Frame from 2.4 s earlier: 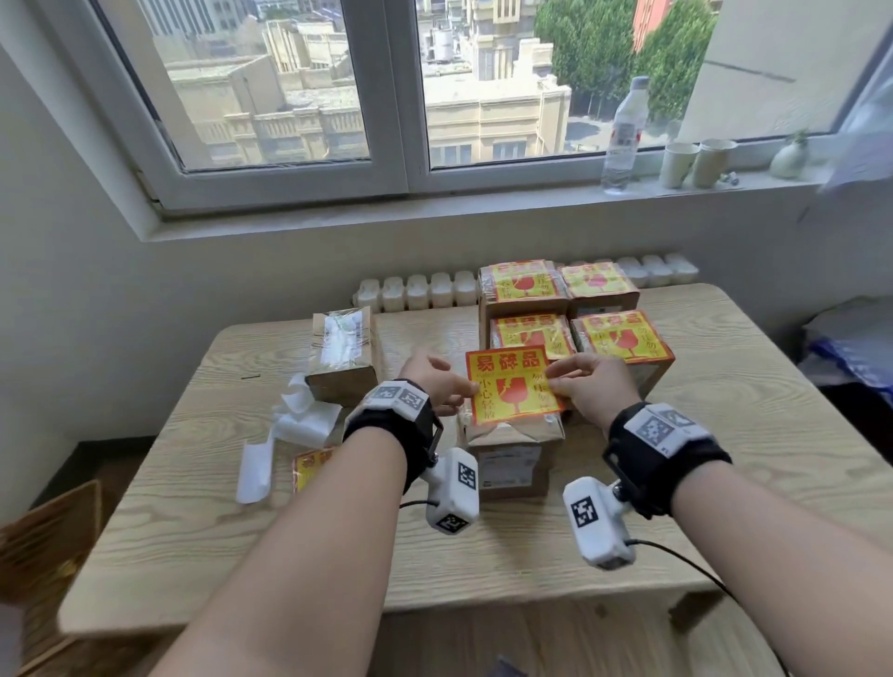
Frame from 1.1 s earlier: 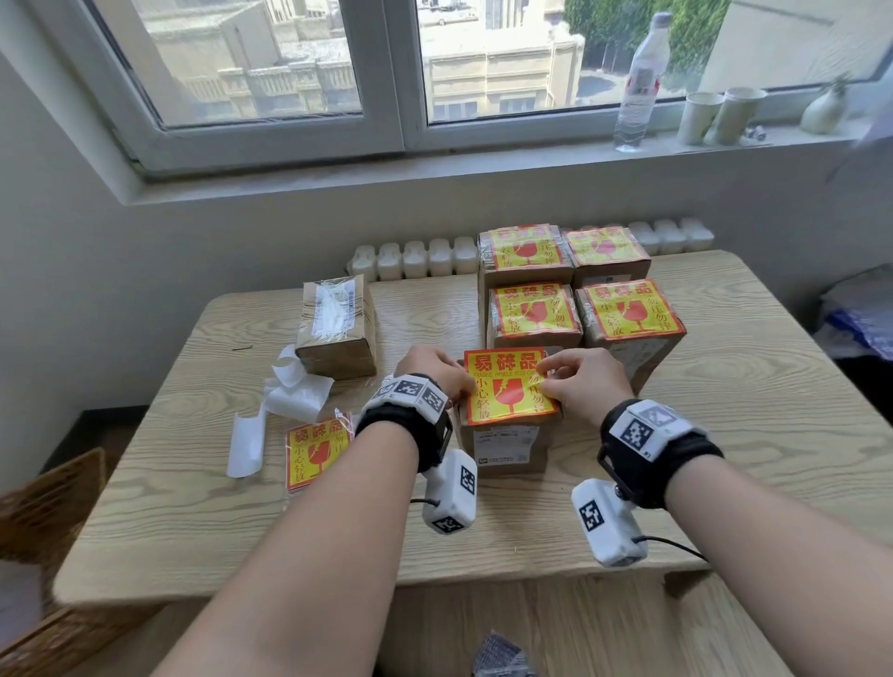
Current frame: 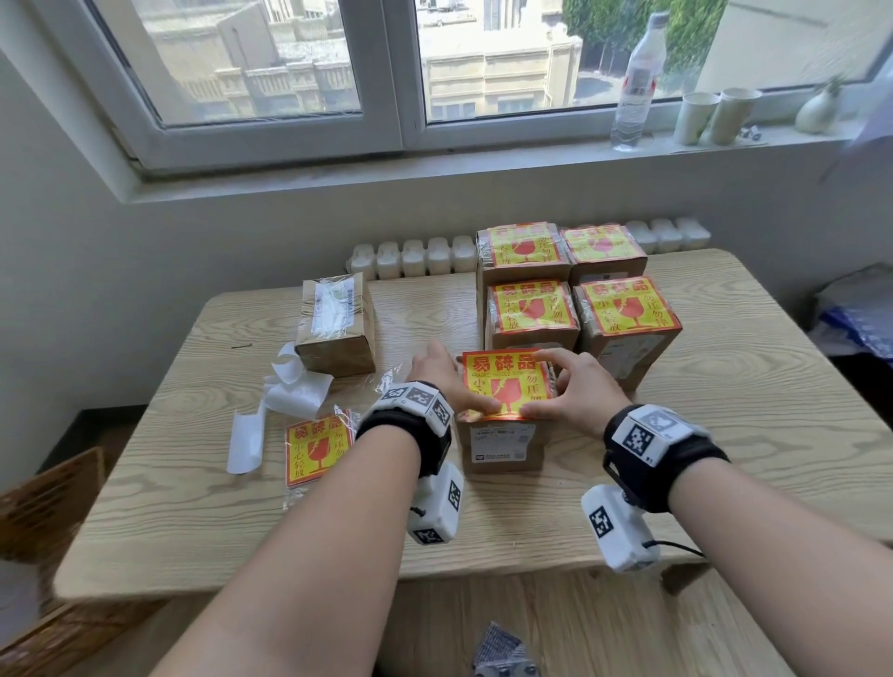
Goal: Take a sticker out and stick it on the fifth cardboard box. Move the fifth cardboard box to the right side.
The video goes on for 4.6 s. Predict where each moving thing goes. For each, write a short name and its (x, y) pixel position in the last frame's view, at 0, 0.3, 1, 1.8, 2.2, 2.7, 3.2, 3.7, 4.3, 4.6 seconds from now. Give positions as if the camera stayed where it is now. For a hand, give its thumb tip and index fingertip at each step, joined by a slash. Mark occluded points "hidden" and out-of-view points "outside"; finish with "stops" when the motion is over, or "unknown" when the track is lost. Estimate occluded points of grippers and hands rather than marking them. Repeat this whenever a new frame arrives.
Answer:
cardboard box with white label: (502, 427) (502, 427) (501, 422) (436, 370) (413, 289) (427, 276) (429, 291) (433, 284) stops
yellow fragile sticker: (507, 382) (508, 381) (503, 383) (435, 325) (414, 258) (429, 252) (431, 266) stops
left hand: (505, 404)/(454, 367) (484, 403)/(453, 339) (487, 418)/(457, 342) (398, 320)/(396, 330) (379, 261)/(381, 261) (396, 271)/(406, 257) (402, 287)/(407, 271) (317, 285)/(319, 279) (314, 311)/(316, 308) (318, 311)/(313, 313)
right hand: (516, 411)/(533, 354) (531, 385)/(539, 347) (525, 382)/(546, 336) (465, 318)/(481, 314) (445, 251)/(456, 250) (457, 259)/(464, 247) (452, 268)/(457, 270) (361, 267)/(361, 271) (353, 304)/(366, 300) (350, 306)/(356, 300)

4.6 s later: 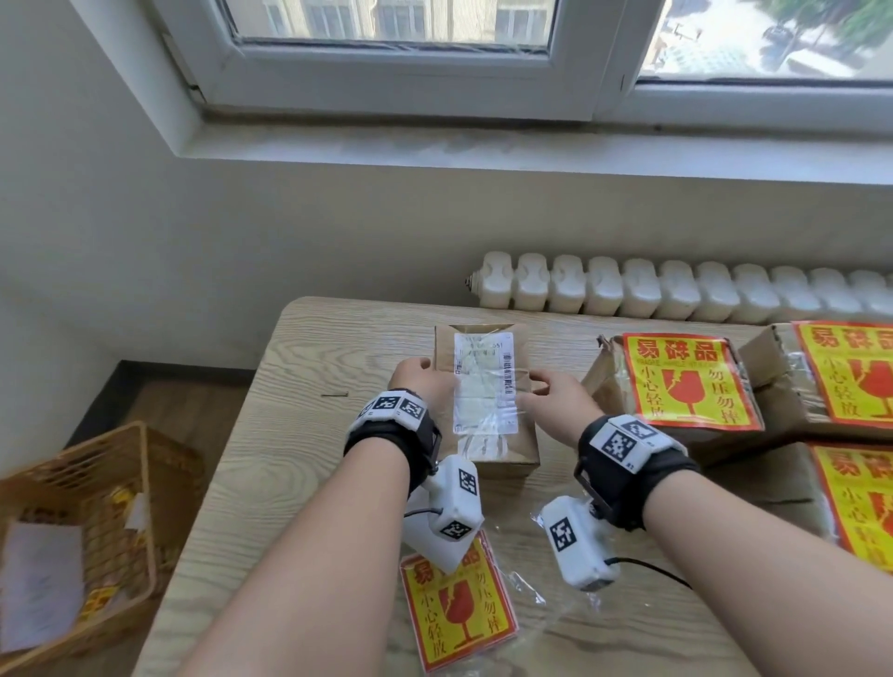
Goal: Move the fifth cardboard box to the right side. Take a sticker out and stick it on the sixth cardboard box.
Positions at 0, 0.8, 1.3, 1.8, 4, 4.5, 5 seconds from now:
taped cardboard box: (486, 398) (541, 483) outside outside outside stops
yellow fragile sticker: hidden hidden hidden hidden (462, 601) (501, 590) (583, 586)
clear bag of stickers: (458, 600) (458, 600) (458, 600) (458, 600) (456, 622) (453, 620) (494, 628)
left hand: (459, 383)/(439, 368) (494, 394)/(482, 420) (711, 625)/(708, 665) outside (425, 564)/(424, 549) (424, 563)/(426, 558) (498, 558)/(480, 553)
right hand: (519, 395)/(516, 373) (626, 399)/(576, 435) (888, 617)/(829, 593) outside (479, 577)/(510, 566) (526, 556)/(529, 577) (613, 556)/(603, 554)

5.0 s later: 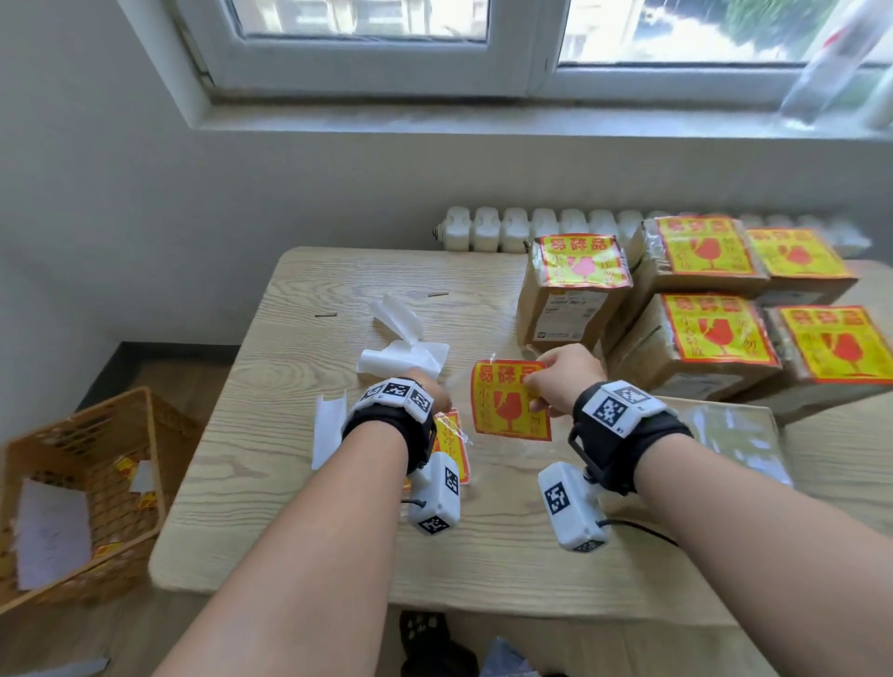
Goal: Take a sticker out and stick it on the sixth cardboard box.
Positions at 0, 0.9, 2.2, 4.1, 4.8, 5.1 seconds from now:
yellow fragile sticker: (511, 399) (590, 337) (559, 381) (513, 300) (528, 320) (566, 314)
clear bag of stickers: (451, 447) (432, 459) stops
white backing paper: hidden hidden (544, 346) (399, 304) (408, 308) (412, 310)
left hand: (455, 405)/(443, 411) (535, 389)/(535, 385) (551, 312)/(538, 320) (413, 329)/(405, 331) (511, 281)/(498, 305) (528, 315)/(530, 316)
right hand: (530, 375)/(524, 376) (642, 294)/(636, 298) (564, 316)/(554, 334) (523, 296)/(512, 303) (531, 321)/(525, 315) (572, 351)/(583, 328)

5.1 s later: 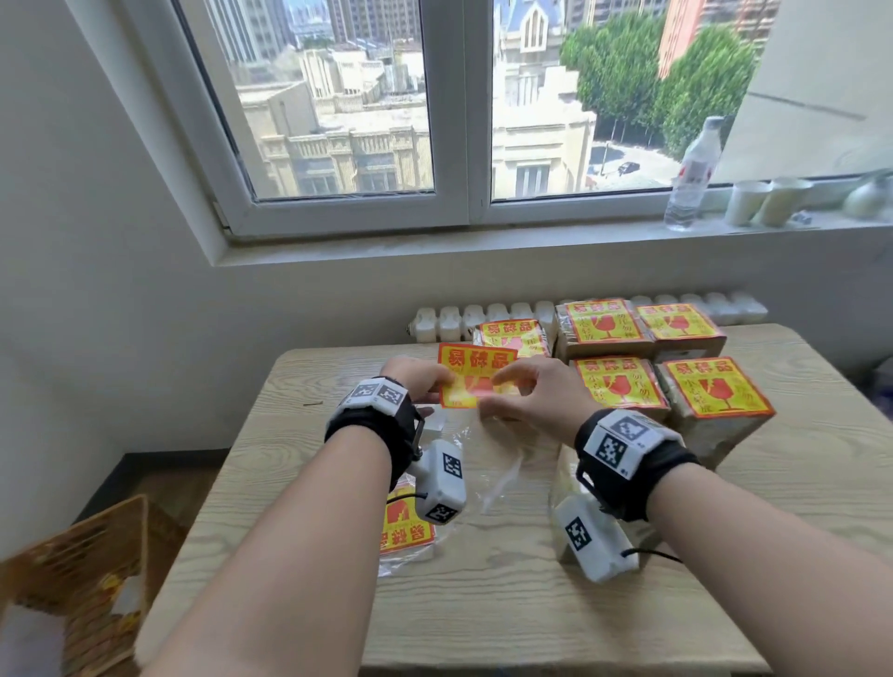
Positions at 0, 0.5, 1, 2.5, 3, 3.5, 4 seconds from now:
taped cardboard box: (586, 503) (586, 503) (586, 503) (586, 503) (586, 503) (613, 519) (591, 507)
yellow fragile sticker: (476, 375) (572, 402) (619, 448) (618, 468) (612, 469) (614, 472) (592, 463)
left hand: (452, 380)/(453, 380) (540, 409)/(542, 403) (593, 455)/(575, 445) (612, 483)/(575, 464) (625, 485)/(604, 432) (617, 526)/(584, 432) (577, 491)/(568, 475)
right hand: (475, 400)/(489, 385) (619, 410)/(620, 404) (667, 454)/(657, 442) (655, 479)/(650, 452) (630, 482)/(631, 431) (630, 515)/(636, 435) (617, 506)/(622, 473)

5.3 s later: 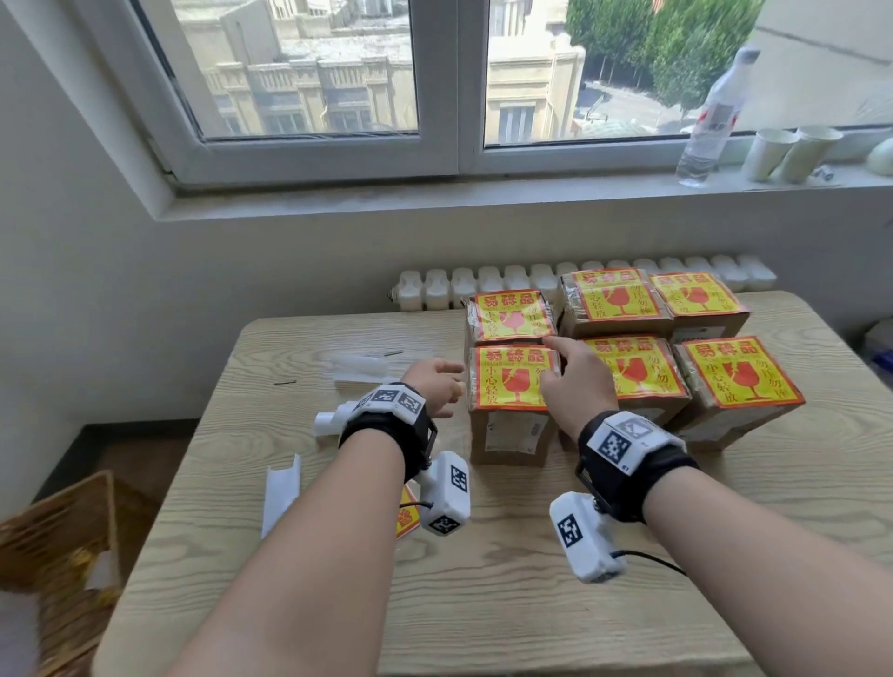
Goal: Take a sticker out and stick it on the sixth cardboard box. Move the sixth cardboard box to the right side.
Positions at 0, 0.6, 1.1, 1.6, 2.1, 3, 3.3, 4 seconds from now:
clear bag of stickers: (407, 512) (407, 512) (391, 521) (397, 532) (389, 514) (403, 472) (393, 486) (400, 501)
left hand: (460, 393)/(465, 369) (370, 464)/(377, 449) (373, 497)/(376, 481) (374, 492)/(354, 456) (358, 450)/(356, 458) (383, 474)/(365, 458) (346, 487)/(346, 480) (361, 491)/(341, 470)
right hand: (548, 371)/(542, 341) (464, 485)/(467, 486) (431, 483)/(447, 483) (429, 499)/(433, 492) (428, 467)/(428, 467) (420, 451)/(419, 441) (428, 468)/(435, 441) (436, 483)/(445, 471)

